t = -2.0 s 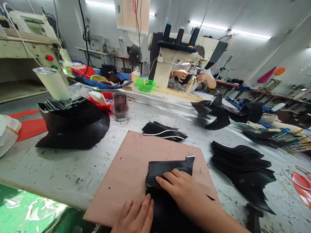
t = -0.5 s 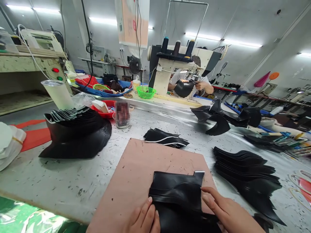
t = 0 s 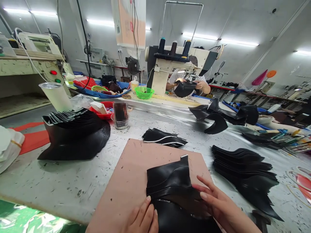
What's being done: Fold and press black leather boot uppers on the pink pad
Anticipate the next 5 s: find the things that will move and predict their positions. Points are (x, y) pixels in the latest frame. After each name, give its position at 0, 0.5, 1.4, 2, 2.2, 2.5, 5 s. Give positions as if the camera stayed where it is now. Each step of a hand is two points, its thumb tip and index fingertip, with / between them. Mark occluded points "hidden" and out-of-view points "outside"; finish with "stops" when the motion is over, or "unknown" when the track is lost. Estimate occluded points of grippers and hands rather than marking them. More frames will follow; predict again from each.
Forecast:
black leather panel with white-taped tab: (171, 184) (176, 179) (174, 184) (170, 181) (168, 181) (166, 181) (196, 115)
large black leather boot vamp: (177, 219) (188, 231) outside outside outside outside (208, 125)
left hand: (148, 222)/(157, 214) outside/(159, 213) outside/(167, 197) outside/(178, 199) outside/(186, 204) outside/(193, 208) unknown
right hand: (200, 189)/(196, 177) (191, 191)/(182, 167) (194, 201)/(186, 178) (190, 199)/(186, 170) (190, 200)/(189, 177) (208, 201)/(203, 186) (162, 132)/(158, 127)

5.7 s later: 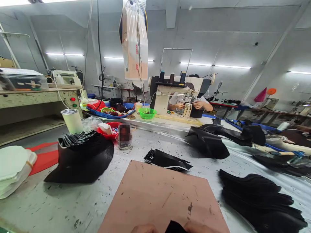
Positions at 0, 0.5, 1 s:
black leather strip with white tape: (171, 218) outside outside

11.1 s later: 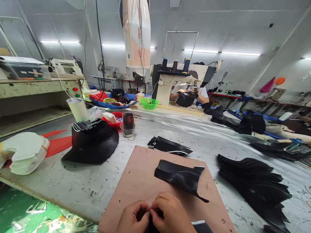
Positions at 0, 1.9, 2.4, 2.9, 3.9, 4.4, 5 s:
black leather strip with white tape: (179, 170) (179, 170) (178, 168) (170, 176) (168, 185) stops
small curved black leather piece: (185, 183) (185, 183) (183, 178) (175, 185) (176, 191) (176, 190) (179, 201)
large black leather boot vamp: (155, 223) hidden hidden hidden outside outside (181, 230)

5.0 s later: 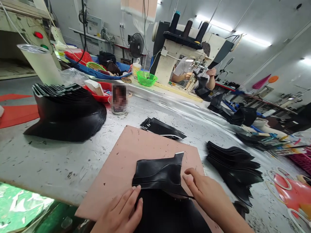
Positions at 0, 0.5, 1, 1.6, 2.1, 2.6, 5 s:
black leather strip with white tape: (158, 168) (160, 166) (154, 164) (149, 164) (147, 164) (145, 161) (191, 100)
small curved black leather piece: (168, 186) (168, 190) (163, 183) (163, 179) (162, 177) (158, 171) hidden
large black leather boot vamp: (168, 214) (169, 220) (173, 222) (175, 221) (175, 218) (170, 218) (199, 113)
left hand: (143, 227)/(144, 203) (154, 218)/(151, 189) (159, 220)/(156, 185) outside/(171, 189) (177, 195)/(176, 194) (180, 193)/(189, 192) unknown
right hand: (182, 177)/(180, 178) (181, 192)/(177, 182) (180, 184)/(178, 178) (191, 188)/(195, 185) (191, 185)/(196, 182) (193, 188)/(199, 190) (159, 123)/(159, 119)

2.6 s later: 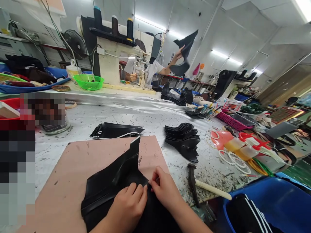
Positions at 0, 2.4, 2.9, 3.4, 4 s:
black leather strip with white tape: (112, 176) (143, 99) stops
large black leather boot vamp: (152, 217) (153, 108) stops
black leather strip with white tape: hidden (104, 132) (117, 152) (138, 185) (137, 184)
right hand: (152, 181)/(154, 180) (110, 132)/(110, 127) unknown

